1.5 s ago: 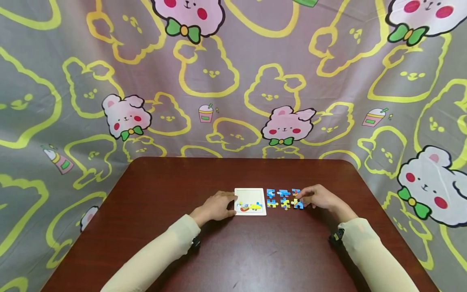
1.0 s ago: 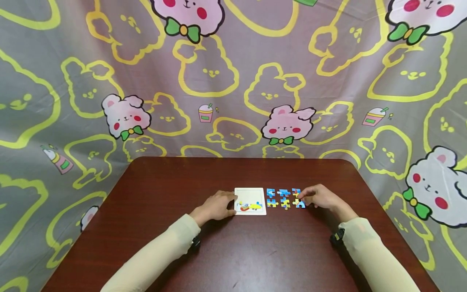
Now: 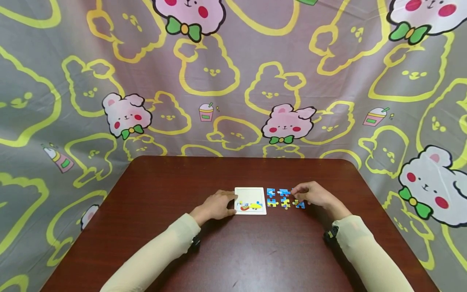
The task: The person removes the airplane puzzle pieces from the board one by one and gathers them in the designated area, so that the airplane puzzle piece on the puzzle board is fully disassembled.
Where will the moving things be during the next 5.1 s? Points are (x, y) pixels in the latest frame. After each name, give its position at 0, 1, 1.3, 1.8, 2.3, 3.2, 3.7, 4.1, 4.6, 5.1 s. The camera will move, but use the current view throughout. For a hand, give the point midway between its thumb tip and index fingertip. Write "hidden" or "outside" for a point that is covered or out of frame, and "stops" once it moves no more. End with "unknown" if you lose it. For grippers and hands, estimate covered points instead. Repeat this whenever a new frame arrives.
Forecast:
right hand: (294, 196) (269, 195) (262, 197) (252, 198) (246, 201) (244, 204) stops

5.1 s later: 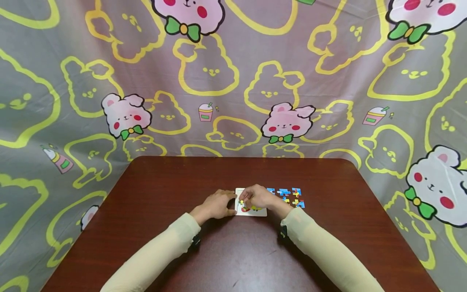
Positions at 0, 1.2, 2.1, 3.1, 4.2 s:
white puzzle piece with red airplane nose: (242, 207) (252, 205) (268, 209) (274, 215) (274, 215)
right hand: (244, 205) (254, 201) (270, 206) (275, 211) (262, 205)

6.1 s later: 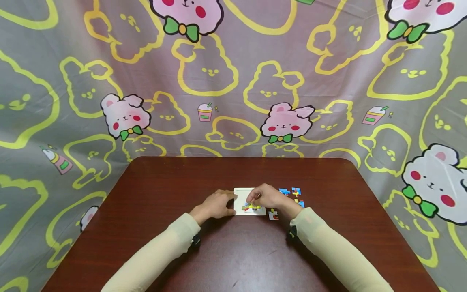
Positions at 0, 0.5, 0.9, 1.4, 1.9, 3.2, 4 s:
puzzle piece with yellow airplane body: (250, 208) (250, 206) (256, 205) (268, 207) (279, 211) (287, 215) (287, 216)
right hand: (250, 205) (251, 203) (257, 202) (269, 204) (280, 207) (287, 209) (267, 204)

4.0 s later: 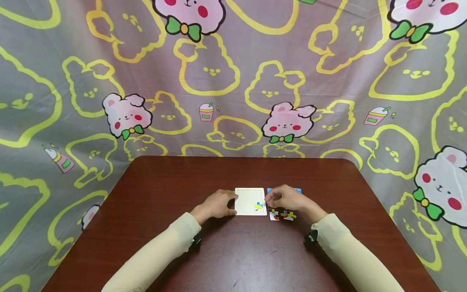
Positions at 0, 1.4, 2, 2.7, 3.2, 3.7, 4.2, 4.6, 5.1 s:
puzzle piece with yellow and blue airplane tail: (259, 207) (260, 207) (259, 206) (262, 205) (276, 204) (288, 206) (299, 210) (302, 213) (302, 214)
right hand: (268, 204) (259, 204) (259, 203) (264, 202) (277, 200) (289, 202) (300, 206) (302, 209) (302, 210)

